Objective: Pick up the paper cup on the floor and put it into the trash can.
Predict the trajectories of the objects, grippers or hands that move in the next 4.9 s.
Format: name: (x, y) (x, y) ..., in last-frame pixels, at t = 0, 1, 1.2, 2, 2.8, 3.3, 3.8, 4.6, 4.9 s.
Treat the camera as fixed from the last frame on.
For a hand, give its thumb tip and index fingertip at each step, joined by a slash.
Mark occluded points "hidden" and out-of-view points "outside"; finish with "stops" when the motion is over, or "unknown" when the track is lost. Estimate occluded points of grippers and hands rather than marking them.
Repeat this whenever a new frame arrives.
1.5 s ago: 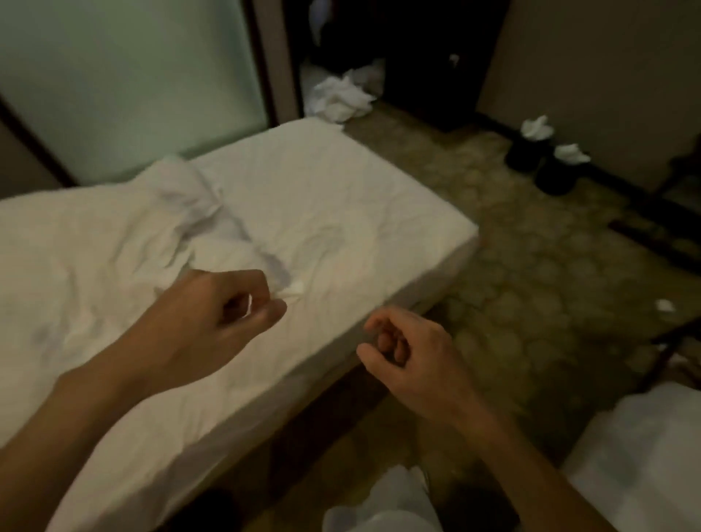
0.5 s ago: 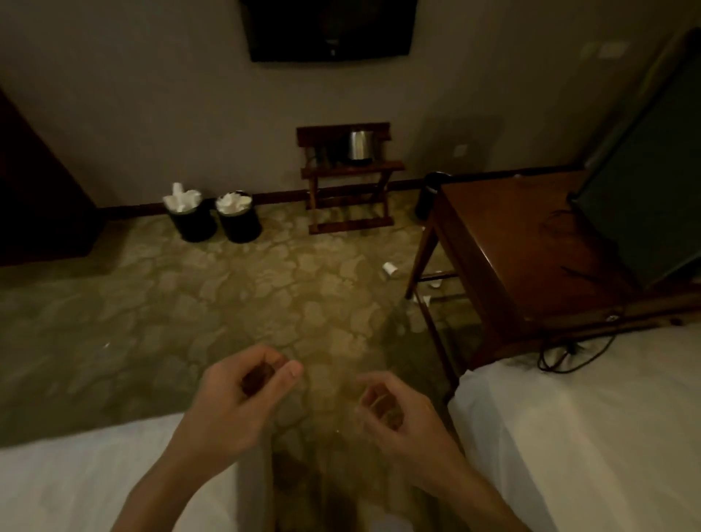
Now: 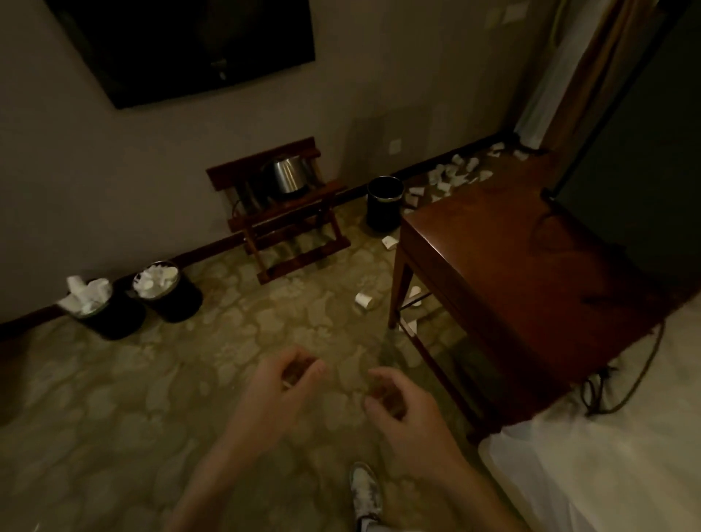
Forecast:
smiley-face paper cup: (363, 299) (363, 299) (363, 299) (363, 299) (369, 297) (370, 294) (371, 292) (370, 279) (362, 275)
dented white paper cup: (410, 327) (410, 327) (410, 327) (410, 327) (410, 327) (410, 327) (401, 320) (376, 287) (373, 283)
left hand: (323, 371)/(325, 380) (325, 180)/(322, 185) (346, 183)/(342, 189) (358, 272)/(357, 275) unknown
right hand: (362, 405)/(363, 388) (329, 205)/(335, 208) (347, 202)/(352, 206) (366, 271)/(366, 275) (371, 298)/(370, 302) unknown

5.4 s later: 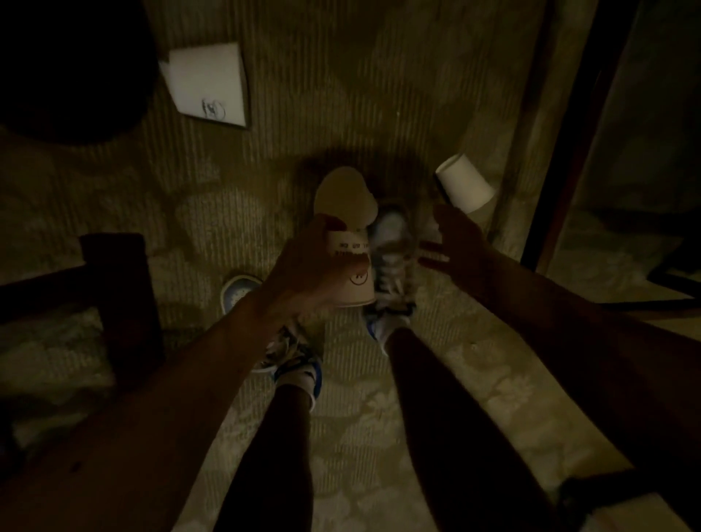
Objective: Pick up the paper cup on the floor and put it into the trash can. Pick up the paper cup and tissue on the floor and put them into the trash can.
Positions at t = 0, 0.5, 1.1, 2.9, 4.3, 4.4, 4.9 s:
smiley-face paper cup: (348, 269) (354, 205) hidden hidden outside outside outside
dented white paper cup: (345, 197) (333, 139) outside outside outside stops
plain white paper cup: (464, 183) (460, 161) outside outside stops
left hand: (363, 252)/(344, 220) (360, 186)/(347, 169) unknown
right hand: (435, 210)/(427, 209) (473, 167)/(468, 170) outside outside outside outside outside

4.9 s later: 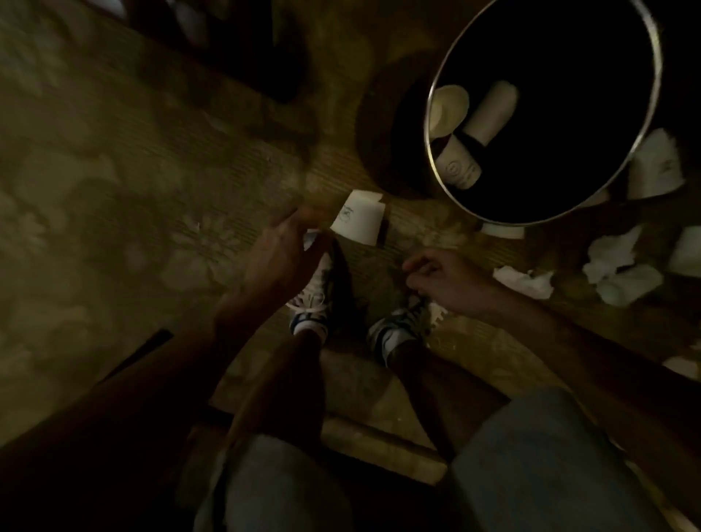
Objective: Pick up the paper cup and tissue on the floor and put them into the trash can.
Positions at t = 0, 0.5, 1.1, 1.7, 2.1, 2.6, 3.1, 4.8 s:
flattened paper cup with logo: (359, 217) (359, 217) (388, 235) (412, 260) (430, 251) (433, 279) (456, 271) (419, 310)
paper cup with black dot: (503, 230) (503, 230) (503, 230) (503, 230) (503, 230) (528, 223) (528, 239) (479, 302)
crumpled white tissue: (524, 282) (524, 282) (524, 282) (524, 282) (524, 282) (524, 282) (524, 282) (544, 312)
left hand: (326, 233)/(325, 220) (347, 236)/(334, 216) (392, 242)/(385, 222) (431, 259)/(424, 242) (451, 253)/(455, 223) (461, 278)/(471, 260) (500, 285)/(518, 270) (509, 340)/(521, 304)
right hand: (399, 279)/(400, 273) (385, 277)/(380, 254) (398, 236)/(399, 227) (427, 254)/(425, 261) (486, 235)/(509, 233) (511, 237)/(553, 220) (524, 245)/(545, 240) (540, 297)/(550, 305)

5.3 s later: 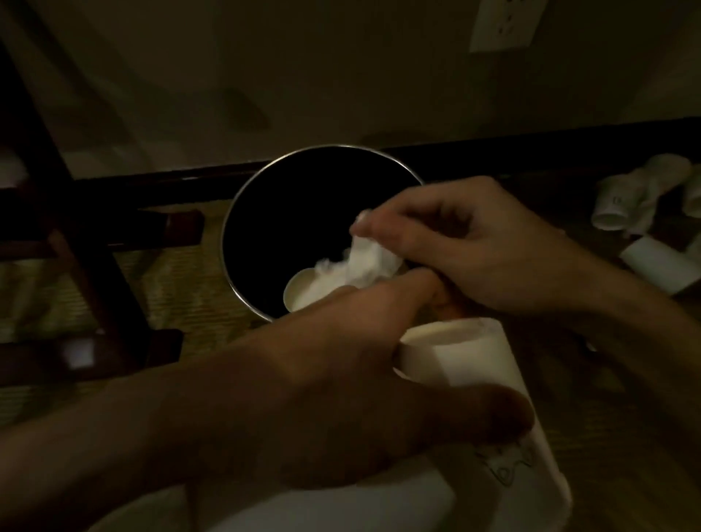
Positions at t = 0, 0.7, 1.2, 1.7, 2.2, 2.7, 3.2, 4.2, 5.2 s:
flattened paper cup with logo: (325, 420) (207, 254) (214, 212) (321, 235) (344, 310) (362, 276) stops
paper cup with black dot: (432, 339) (353, 204) (385, 278) stops
crumpled white tissue: (353, 269) hidden hidden (306, 312) stops
smiley-face paper cup: hidden hidden hidden hidden hidden (352, 187) (342, 206) (331, 75) (523, 314)
red candy wrapper: hidden hidden hidden hidden hidden hidden (387, 223) (441, 159) (583, 232)
right hand: (368, 221)/(350, 236) (321, 194)/(312, 137) (283, 229)/(285, 233) (310, 227)/(292, 207) (355, 202)/(353, 203) (394, 165)/(394, 171) (383, 211)/(383, 194) (442, 163)/(434, 168) (588, 266)/(555, 261)

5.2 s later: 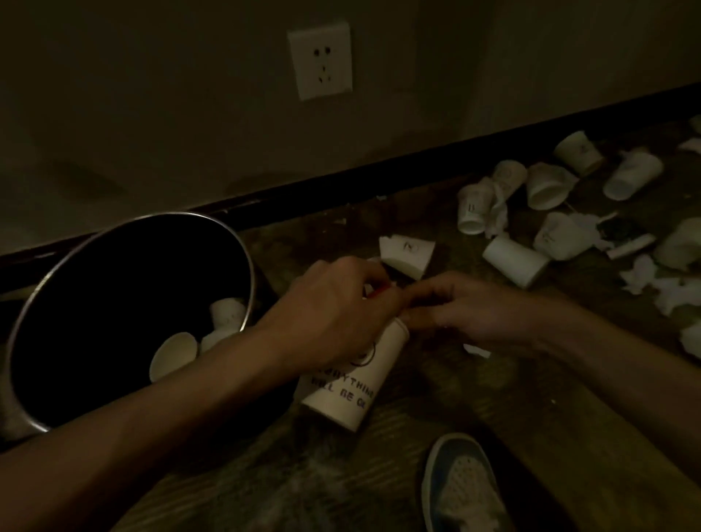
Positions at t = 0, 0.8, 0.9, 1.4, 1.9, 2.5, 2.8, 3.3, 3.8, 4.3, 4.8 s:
smiley-face paper cup: (356, 373) (336, 430) (328, 434) (221, 436) (97, 329) (200, 298) (206, 323) stops
red candy wrapper: (380, 291) (363, 363) (355, 368) (231, 363) (30, 263) outside (22, 279) (151, 406) hidden hidden hidden
paper cup with dense print: hidden (378, 310) (377, 309) (252, 233) (228, 363) (228, 363) (228, 363) hidden hidden hidden hidden
crumpled white tissue: (464, 336) (464, 336) (464, 336) (464, 336) (464, 336) (464, 336) (464, 336) (464, 336) (464, 336) (477, 325) (474, 339)
white paper cup with small print: (513, 340) (513, 340) (513, 340) (513, 340) (513, 340) (513, 340) (513, 340) (513, 340) (513, 340) (523, 332) (529, 334)
left hand: (405, 279)/(399, 302) (368, 343)/(367, 367) (361, 346)/(362, 372) (237, 321)/(238, 352) (30, 233)/(34, 280) outside (41, 274)/(32, 271) (153, 374)/(154, 360) (319, 303)/(296, 322) (481, 328)/(464, 298) (486, 361)/(478, 340)
right hand: (395, 319)/(373, 316) (386, 328)/(380, 310) (380, 317)/(379, 308) (254, 217)/(240, 251) (77, 300)/(110, 316) (164, 327)/(156, 270) (109, 290)/(119, 284) (159, 359)/(161, 360) (377, 285)/(394, 312) (517, 321)/(518, 307) (520, 334)/(527, 324)

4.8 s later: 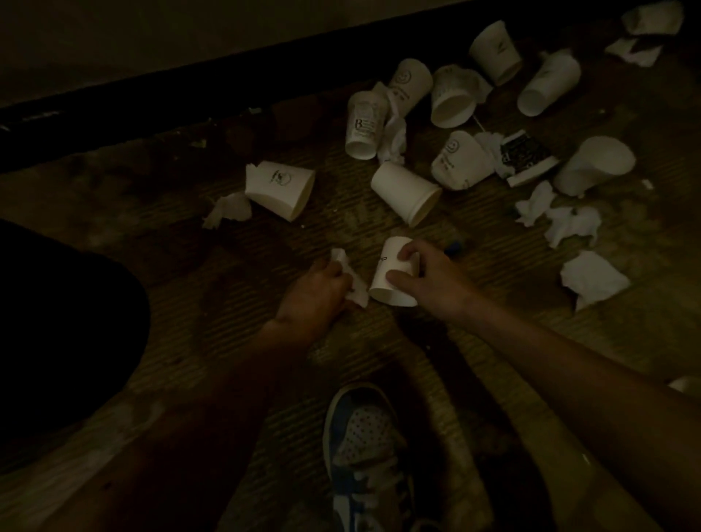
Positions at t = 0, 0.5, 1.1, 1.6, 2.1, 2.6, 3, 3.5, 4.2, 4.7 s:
crumpled white tissue: (349, 277) (314, 305) hidden hidden hidden hidden hidden hidden hidden hidden
white paper cup with small print: (395, 271) (376, 288) (357, 271) (300, 285) (213, 265) (187, 289) hidden hidden hidden outside
small tissue scrap: (228, 210) (228, 210) (238, 220) hidden hidden hidden hidden hidden hidden hidden
torn paper cup with logo: (280, 189) (280, 189) (280, 189) (280, 189) (285, 190) (249, 181) outside outside outside outside
left hand: (355, 303)/(352, 279) (321, 310)/(324, 300) (243, 222)/(241, 229) (301, 243)/(307, 267) (218, 226)/(202, 244) (208, 253)/(199, 255) unknown
right hand: (386, 272)/(397, 259) (357, 309)/(391, 256) (339, 287)/(371, 235) (288, 298)/(309, 246) (278, 198)/(287, 202) (262, 183)/(255, 191) unknown

